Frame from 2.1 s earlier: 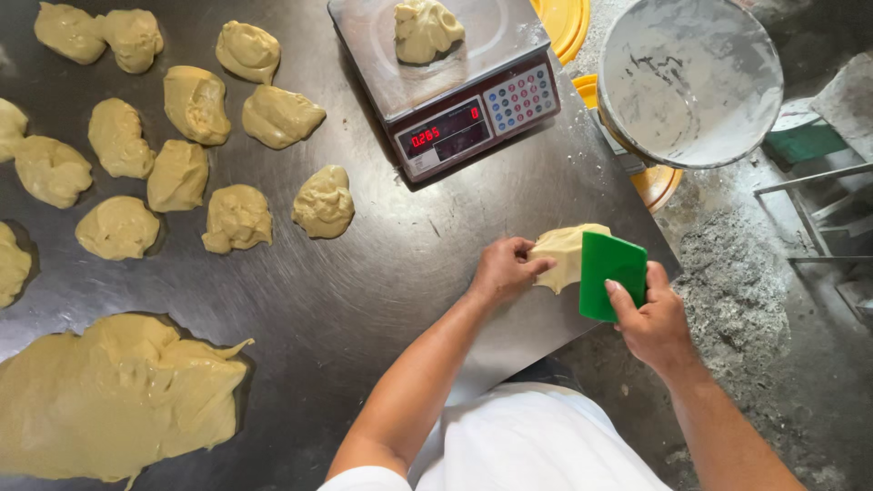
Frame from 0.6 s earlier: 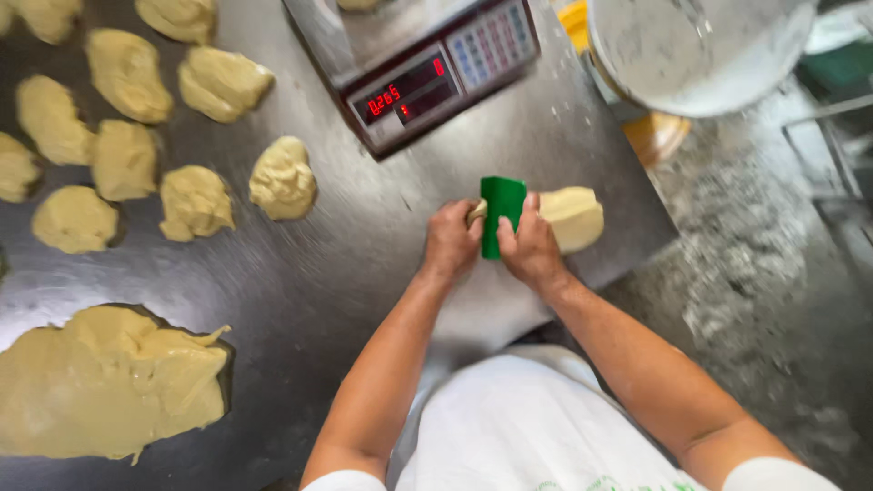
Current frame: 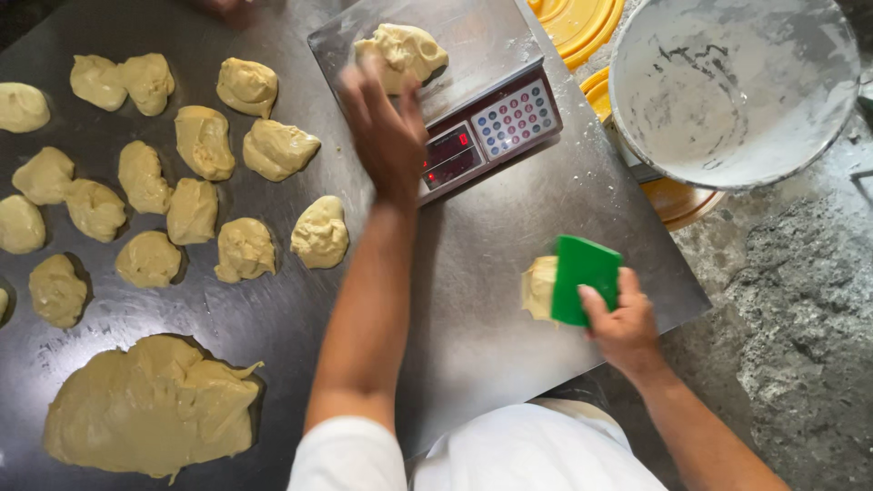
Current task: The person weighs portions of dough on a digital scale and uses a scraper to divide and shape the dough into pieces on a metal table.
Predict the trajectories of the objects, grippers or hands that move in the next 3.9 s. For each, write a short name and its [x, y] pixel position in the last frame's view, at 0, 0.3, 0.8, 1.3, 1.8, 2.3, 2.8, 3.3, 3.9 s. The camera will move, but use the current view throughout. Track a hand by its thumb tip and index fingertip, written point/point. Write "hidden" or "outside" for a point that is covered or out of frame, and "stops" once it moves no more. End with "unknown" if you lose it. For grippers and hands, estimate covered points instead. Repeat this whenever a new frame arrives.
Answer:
green plastic dough scraper: [585, 281] [616, 282] [569, 306] [528, 283] [577, 287] [579, 283] [591, 278] [531, 280] [490, 307]
lumpy yellow dough portion: [402, 56] [402, 56] [402, 56] [402, 56] [402, 56] [402, 56] [369, 39] [414, 303] [416, 321]
smooth yellow dough portion: [543, 286] [550, 281] [550, 270] stops
left hand: [408, 80]/[373, 59] [550, 310]/[534, 286] [523, 279]/[522, 271] [472, 205]/[479, 206] [364, 38]/[330, 31] [372, 51]/[325, 42] [331, 25]/[328, 31] [448, 295]/[424, 277] [456, 320]/[450, 306]
right hand: [583, 288]/[592, 283] [612, 288]/[625, 279] [570, 311]/[582, 296] [533, 287]/[543, 266] [576, 293]/[581, 279] [577, 291]/[581, 275] [591, 282]/[592, 276] [529, 286]/[533, 272] [494, 318]/[502, 304]

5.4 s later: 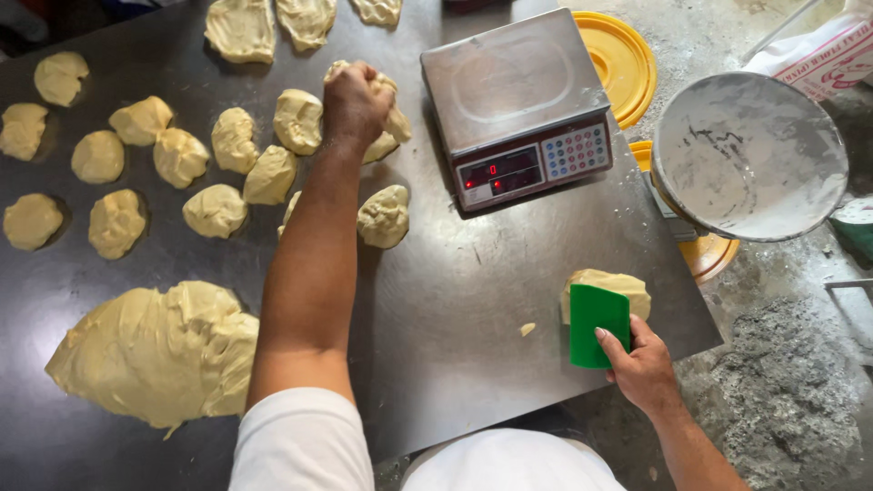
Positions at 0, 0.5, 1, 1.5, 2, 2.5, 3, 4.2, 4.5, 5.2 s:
green plastic dough scraper: [599, 326] [678, 330] [663, 339] [629, 336] [697, 342] [662, 312] [571, 258] [597, 302] [603, 294] [608, 300]
lumpy yellow dough portion: [374, 98] [393, 114] stops
smooth yellow dough portion: [607, 292] [607, 292] [622, 319] [552, 230] [489, 116] [489, 116] [489, 116] [253, 311] [46, 342] [102, 316]
small yellow dough scrap: hidden hidden hidden hidden [630, 326] [530, 333] [501, 301] [501, 301] [501, 301] [541, 298]
left hand: [392, 91]/[376, 75] [493, 254]/[474, 250] [600, 361]/[604, 276] [547, 248]/[532, 208] [562, 249]/[539, 214] [538, 347]/[523, 311] [505, 172]/[457, 131] [268, 309]/[254, 302] [121, 309]/[79, 308] [557, 306]/[554, 280]
right hand: [599, 331]/[600, 325] [683, 338]/[684, 336] [668, 347]/[684, 338] [628, 338]/[629, 329] [691, 337]/[704, 333] [655, 307]/[661, 298] [574, 268]/[579, 265] [598, 308]/[603, 292] [603, 301]/[610, 291] [608, 305]/[613, 297]

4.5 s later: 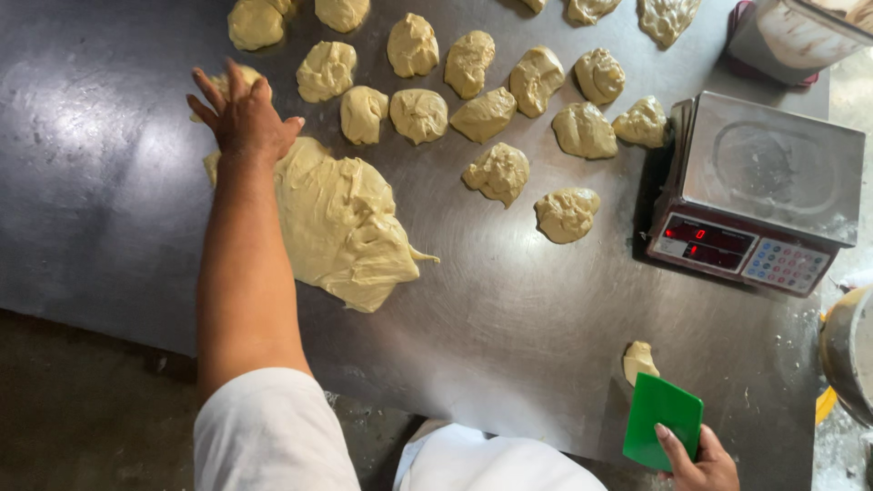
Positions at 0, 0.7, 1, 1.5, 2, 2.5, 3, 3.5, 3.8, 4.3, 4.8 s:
green plastic dough scraper: [663, 423] [674, 432] [655, 398] [518, 336] [557, 356] [569, 369] [516, 287] [325, 169] [304, 161] [361, 209] [377, 237]
smooth yellow dough portion: [229, 93] [273, 112] stops
small yellow dough scrap: [638, 361] [647, 391] [582, 306] [260, 236] [301, 198] hidden hidden hidden hidden hidden hidden
large mass of yellow dough: [331, 221] [331, 221] [331, 221] [331, 221] [331, 221] [331, 221] [331, 221] [345, 221] [355, 203] [379, 217] [340, 188]
long strip of yellow dough: hidden hidden hidden hidden hidden hidden hidden hidden hidden [343, 261] [356, 296]
left hand: [297, 117]/[269, 87] [623, 403]/[640, 381] [557, 303]/[555, 287] [284, 199]/[283, 211] [329, 175]/[308, 154] [322, 166]/[325, 167] [345, 192]/[288, 184] [355, 216]/[315, 181] [344, 206]/[325, 193] [354, 256]/[323, 242] [326, 276]/[299, 276]
right hand: [662, 429]/[668, 424] [674, 436]/[678, 433] [654, 398]/[657, 397] [521, 346]/[528, 343] [555, 361]/[562, 357] [568, 370]/[574, 369] [517, 290]/[523, 285] [341, 188]/[341, 165] [315, 180]/[316, 164] [372, 221]/[375, 207] [392, 239]/[399, 236]

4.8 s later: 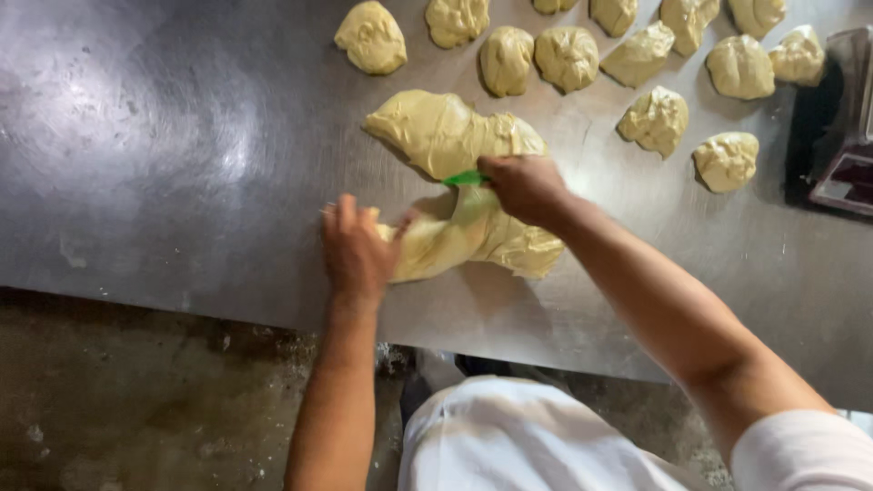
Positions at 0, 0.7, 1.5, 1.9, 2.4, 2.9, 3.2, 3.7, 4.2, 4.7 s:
green plastic dough scraper: [465, 177] [476, 174] [495, 186] [604, 208] [509, 206] [507, 223] [375, 219] [437, 266] [804, 414] [779, 395]
long strip of yellow dough: [443, 243] [421, 231] [413, 246] [426, 248] [430, 257] [432, 270] [403, 272] [398, 252] [703, 344] [707, 313]
left hand: [420, 219]/[370, 213] [470, 256]/[439, 198] [491, 278]/[465, 223] [331, 194]/[274, 161] [359, 214]/[325, 186] [383, 296]/[347, 191] [368, 293]/[348, 208] [377, 277]/[360, 203] [651, 318]/[649, 265] [619, 316]/[641, 230]
right hand: [484, 182]/[491, 180] [489, 173]/[495, 164] [513, 202]/[513, 194] [601, 206]/[609, 199] [524, 222]/[530, 215] [502, 243]/[500, 223] [388, 230]/[387, 213] [442, 266]/[428, 248] [816, 428]/[829, 408] [783, 396]/[779, 393]

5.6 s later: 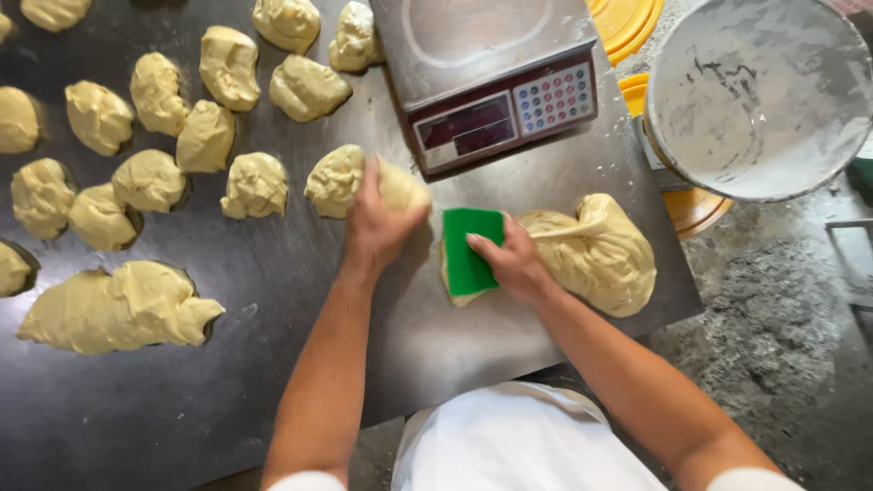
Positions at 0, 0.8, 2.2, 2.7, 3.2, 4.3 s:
green plastic dough scraper: [472, 250] [538, 296] [584, 300] [465, 308] [511, 282] [465, 283]
long strip of yellow dough: [580, 252] [564, 249] [566, 258] [538, 259] [610, 258] [610, 258]
rounded yellow dough portion: [398, 191] [447, 38] [447, 38] [447, 38] [447, 38] [59, 332]
left hand: [423, 211]/[373, 162] [465, 252]/[460, 239] [442, 123]/[415, 116] [428, 284]/[424, 271] [485, 117]/[419, 78] [24, 306]/[41, 328]
right hand: [471, 240]/[472, 227] [539, 305]/[536, 285] [582, 305]/[583, 290] [469, 315]/[480, 303] [512, 287]/[514, 270] [468, 287]/[466, 273]

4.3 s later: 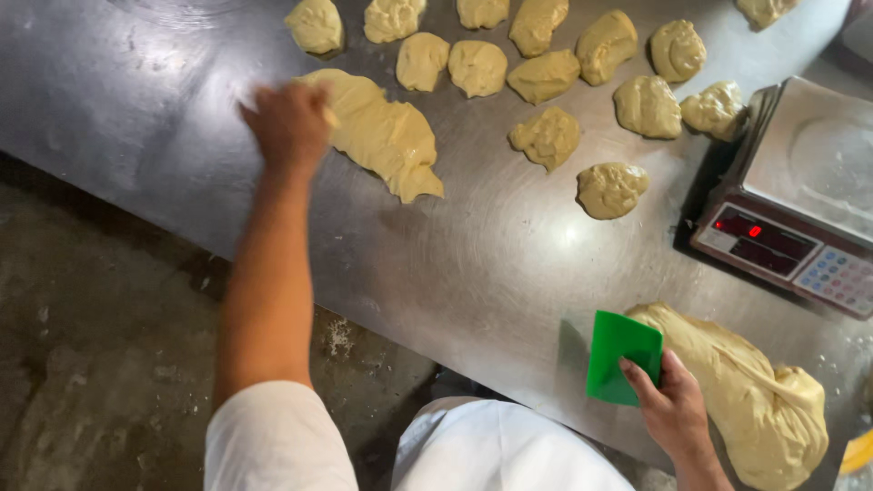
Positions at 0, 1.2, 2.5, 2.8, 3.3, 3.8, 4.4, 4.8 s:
green plastic dough scraper: [623, 359] [695, 386] [638, 335] [685, 391] [763, 482] [709, 416] [728, 427] [705, 409]
long strip of yellow dough: [743, 393] [743, 393] [743, 393] [743, 393] [810, 438] [778, 405] stops
rounded yellow dough portion: [311, 115] hidden hidden hidden hidden hidden [264, 28] [264, 28]
rounded yellow dough portion: hidden [703, 239] hidden [781, 187] [781, 187] [781, 187] [750, 109] [468, 77]
left hand: [330, 81]/[308, 101] [755, 270]/[743, 224] [646, 327]/[642, 319] [799, 203]/[794, 171] [675, 386]/[664, 355] [684, 303]/[675, 283] [748, 64]/[728, 70] [464, 75]/[435, 71]
right hand: [628, 365]/[629, 352] [699, 387]/[708, 368] [632, 343]/[650, 338] [689, 395]/[698, 377] [761, 481]/[768, 469] [706, 421]/[719, 409] [731, 430]/[735, 417] [707, 416]/[714, 398]

